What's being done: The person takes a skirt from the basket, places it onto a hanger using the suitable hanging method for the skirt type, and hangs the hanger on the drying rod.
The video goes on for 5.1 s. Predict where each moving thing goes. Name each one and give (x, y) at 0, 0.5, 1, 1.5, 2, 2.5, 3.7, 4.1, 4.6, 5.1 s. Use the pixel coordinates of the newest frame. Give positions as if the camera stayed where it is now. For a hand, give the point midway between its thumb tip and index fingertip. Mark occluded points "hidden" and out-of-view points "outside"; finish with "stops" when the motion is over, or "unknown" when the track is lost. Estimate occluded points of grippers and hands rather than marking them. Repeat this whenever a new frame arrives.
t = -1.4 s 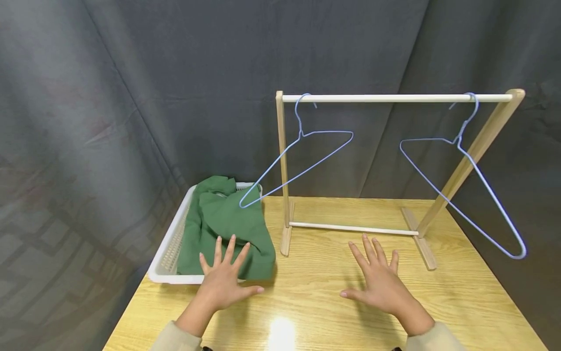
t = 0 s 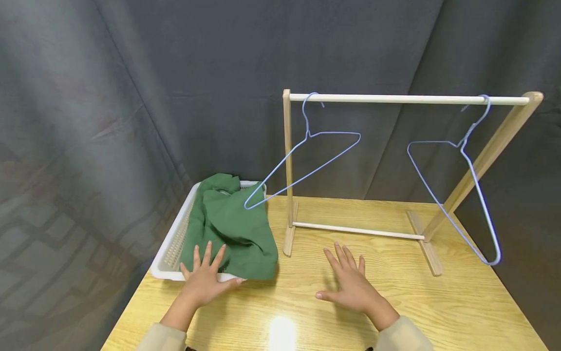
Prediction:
left hand: (233, 264) (224, 259) (217, 255) (214, 251) (209, 245) (207, 244) (192, 258) (192, 255) (188, 248) (189, 238)
right hand: (324, 273) (315, 273) (306, 273) (303, 271) (296, 267) (290, 259) (279, 260) (276, 262) (276, 263) (280, 256)

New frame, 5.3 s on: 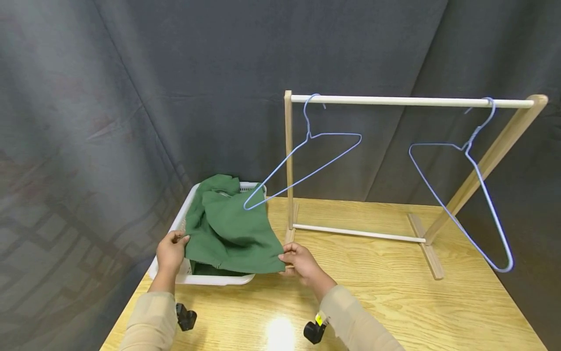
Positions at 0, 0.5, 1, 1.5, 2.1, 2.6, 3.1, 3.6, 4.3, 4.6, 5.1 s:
green skirt: (231, 230) (232, 228) (234, 226) (238, 227) (244, 231) (243, 234) (244, 233) (243, 231) (245, 223) (248, 222) (256, 223)
left hand: (186, 237) (186, 231) (188, 227) (196, 229) (207, 240) (206, 259) (208, 258) (205, 243) (198, 226) (197, 222) (197, 218)
right hand: (282, 257) (286, 253) (294, 246) (303, 245) (310, 247) (309, 250) (308, 251) (308, 245) (316, 231) (321, 226) (330, 223)

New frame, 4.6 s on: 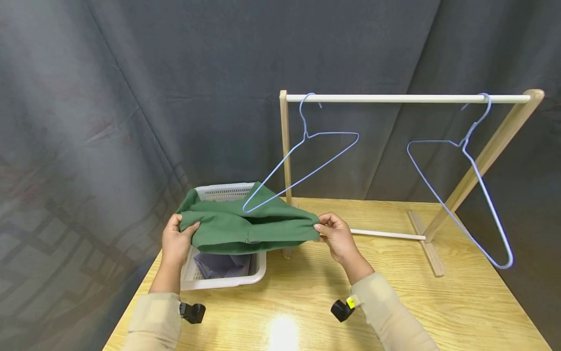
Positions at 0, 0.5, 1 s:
green skirt: (245, 223) (253, 223) (258, 227)
right hand: (320, 226) (328, 222) (338, 224)

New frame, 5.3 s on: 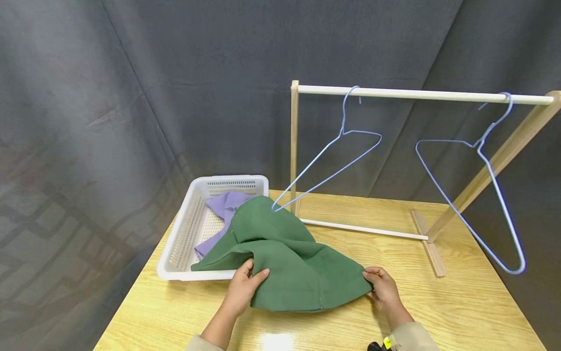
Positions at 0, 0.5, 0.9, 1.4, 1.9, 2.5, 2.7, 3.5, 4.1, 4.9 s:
left hand: (269, 269) (278, 275) (282, 272) (285, 264) (283, 261) (286, 256) (287, 256) (278, 246) (256, 242) (239, 239)
right hand: (369, 274) (365, 285) (367, 288) (359, 292) (343, 299) (334, 300) (332, 296) (334, 298) (341, 295) (353, 286)

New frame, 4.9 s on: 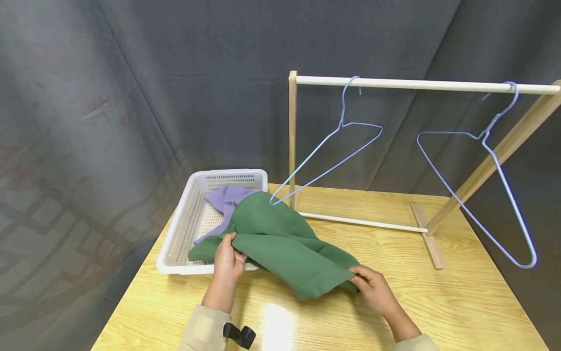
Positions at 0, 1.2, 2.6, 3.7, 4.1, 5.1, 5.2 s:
green skirt: (280, 248) (286, 248) (307, 258) (313, 266) (313, 266) (326, 274) (327, 274)
left hand: (238, 234) (236, 231) (255, 271) (271, 286) (253, 277) (259, 295) (259, 294)
right hand: (352, 280) (376, 269) (403, 265) (391, 269) (390, 272) (414, 278) (415, 279)

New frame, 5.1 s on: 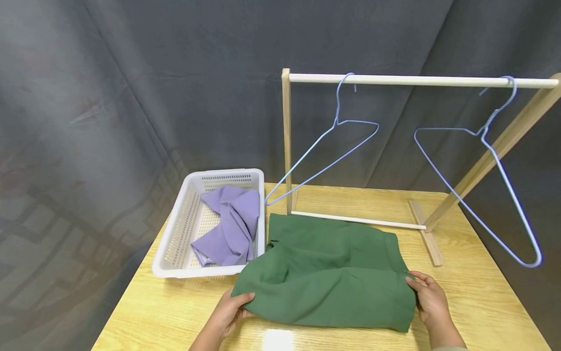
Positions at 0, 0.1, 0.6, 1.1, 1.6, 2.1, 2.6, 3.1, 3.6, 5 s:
green skirt: (324, 274) (325, 274) (328, 280) (329, 285) (330, 287) (330, 287) (329, 288) (330, 287) (331, 288) (334, 290)
left hand: (257, 296) (257, 296) (261, 314) (259, 309) (256, 303) (252, 310) (249, 311) (258, 295) (272, 292) (291, 300)
right hand: (412, 277) (413, 277) (412, 283) (412, 293) (414, 299) (414, 302) (414, 305) (412, 302) (408, 281) (396, 199)

